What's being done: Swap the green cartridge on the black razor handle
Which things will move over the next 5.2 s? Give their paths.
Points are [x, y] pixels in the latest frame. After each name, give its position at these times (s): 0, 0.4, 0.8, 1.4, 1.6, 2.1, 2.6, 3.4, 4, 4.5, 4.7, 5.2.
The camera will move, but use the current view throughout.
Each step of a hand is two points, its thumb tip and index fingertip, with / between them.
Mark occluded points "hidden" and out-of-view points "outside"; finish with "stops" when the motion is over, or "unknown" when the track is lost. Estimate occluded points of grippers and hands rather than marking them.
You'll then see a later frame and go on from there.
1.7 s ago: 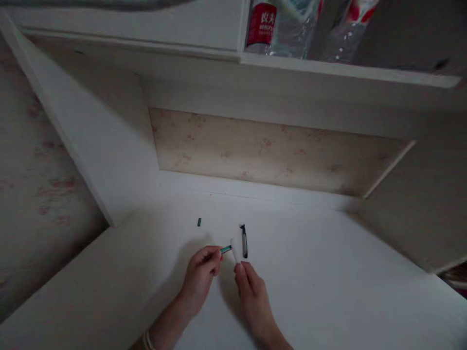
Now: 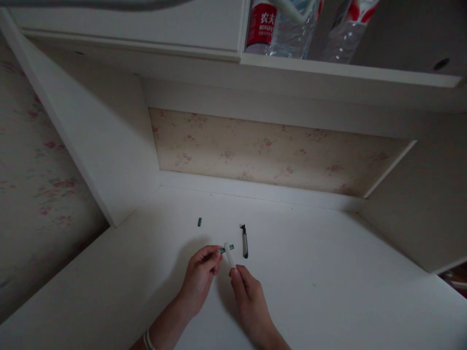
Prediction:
green razor cartridge: [227, 249] [226, 249] [224, 244] [227, 245] [227, 244] [227, 245] [236, 256] [240, 265] [317, 246] [317, 251] stops
white toothbrush: [233, 265] [239, 262] [246, 255] [303, 246] [305, 249] [304, 250] [308, 256] stops
left hand: [222, 253]/[222, 251] [221, 252]/[222, 250] [219, 248]/[220, 246] [220, 250]/[221, 246] [220, 250]/[221, 245] [221, 250]/[222, 245] [228, 254]/[232, 254] [234, 258]/[236, 264] [229, 259]/[230, 252] [228, 258]/[229, 253] [228, 258]/[229, 254] [224, 254]/[226, 249]
right hand: [233, 271]/[229, 283] [239, 267]/[234, 278] [247, 261]/[241, 256] [303, 244]/[303, 251] [304, 246]/[304, 251] [305, 245]/[304, 249] [247, 266]/[241, 250] [245, 273]/[239, 263] [317, 248]/[317, 251] [317, 252]/[317, 253] [319, 253]/[318, 254] [322, 251]/[322, 252]

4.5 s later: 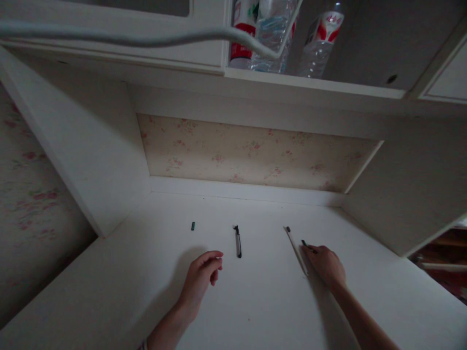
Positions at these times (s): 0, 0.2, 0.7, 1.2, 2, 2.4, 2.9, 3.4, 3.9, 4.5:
green razor cartridge: [193, 226] [193, 226] [193, 226] [193, 225] [195, 231] [212, 239] [212, 247] [217, 250] [221, 255] [224, 256]
black razor handle: [238, 242] [238, 242] [238, 242] [238, 242] [239, 237] [245, 253] [243, 270] [236, 282] stops
left hand: [222, 259]/[223, 255] [222, 259]/[223, 255] [218, 255]/[220, 250] [193, 230]/[198, 222] [202, 230]/[204, 228] [204, 240]/[209, 235] [203, 252]/[209, 244] [209, 254]/[213, 247] [214, 261]/[217, 252] [218, 267]/[223, 252]
right hand: [305, 246]/[306, 248] [307, 247]/[307, 248] [309, 245]/[310, 246] [259, 247]/[255, 244] [240, 238]/[238, 238] [245, 240]/[239, 236] [243, 249]/[236, 261] [234, 260]/[231, 278] [231, 266]/[227, 283] [230, 268]/[227, 286]

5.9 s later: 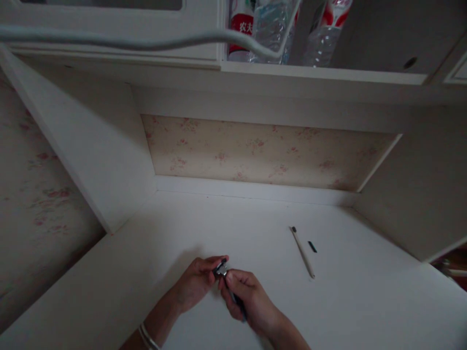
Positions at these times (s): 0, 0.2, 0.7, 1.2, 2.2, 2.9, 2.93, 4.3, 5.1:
green razor cartridge: [220, 266] [220, 269] [221, 266] [221, 259] [224, 252] [234, 246] [234, 246] [238, 243] [282, 229]
black razor handle: [234, 296] [236, 298] [234, 297] [232, 293] [226, 285] [234, 276] [234, 276] [237, 270] [290, 242]
left hand: [214, 276]/[221, 264] [214, 279]/[221, 269] [215, 275]/[222, 264] [215, 265]/[221, 256] [219, 255]/[222, 254] [213, 257]/[217, 258] [213, 257]/[217, 258] [216, 263]/[218, 261] [216, 263]/[218, 262]
right hand: [228, 273]/[222, 291] [229, 274]/[222, 293] [230, 270]/[220, 287] [225, 276]/[219, 282] [228, 263]/[216, 268] [229, 265]/[226, 253] [229, 265]/[226, 253] [233, 261]/[229, 250] [289, 241]/[288, 243]

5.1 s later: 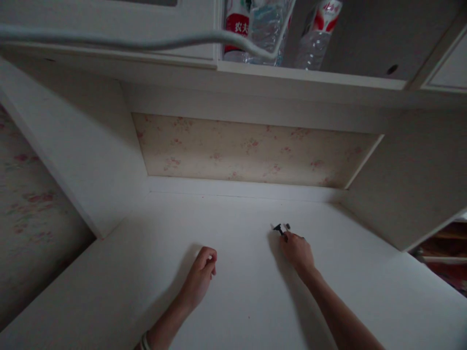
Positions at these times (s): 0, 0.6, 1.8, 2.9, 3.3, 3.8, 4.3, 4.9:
left hand: [214, 264]/[216, 262] [215, 269]/[218, 270] [223, 263]/[230, 264] stops
right hand: [284, 238]/[283, 240] [283, 238]/[285, 236] [227, 270]/[220, 273] [227, 273]/[222, 274] stops

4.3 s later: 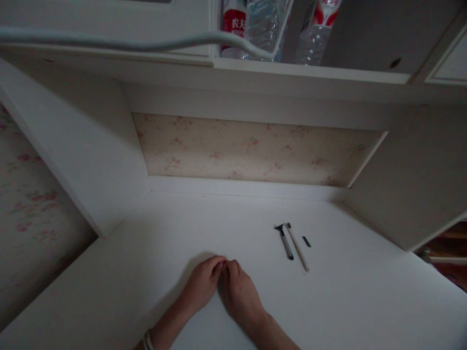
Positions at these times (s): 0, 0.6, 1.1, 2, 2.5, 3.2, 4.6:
left hand: [222, 263]/[230, 263] [222, 263]/[230, 263] [222, 264]/[230, 264] [219, 264]/[228, 264] [220, 265]/[230, 265] [221, 266]/[230, 265] [218, 267]/[223, 275]

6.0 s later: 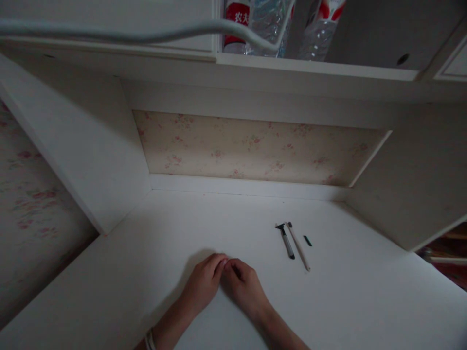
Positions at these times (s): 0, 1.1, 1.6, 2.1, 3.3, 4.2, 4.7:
left hand: [225, 262]/[232, 263] [223, 264]/[230, 265] [219, 262]/[227, 261] [215, 265]/[224, 270] [217, 269]/[223, 279] [216, 274]/[224, 283] [215, 275]/[223, 282]

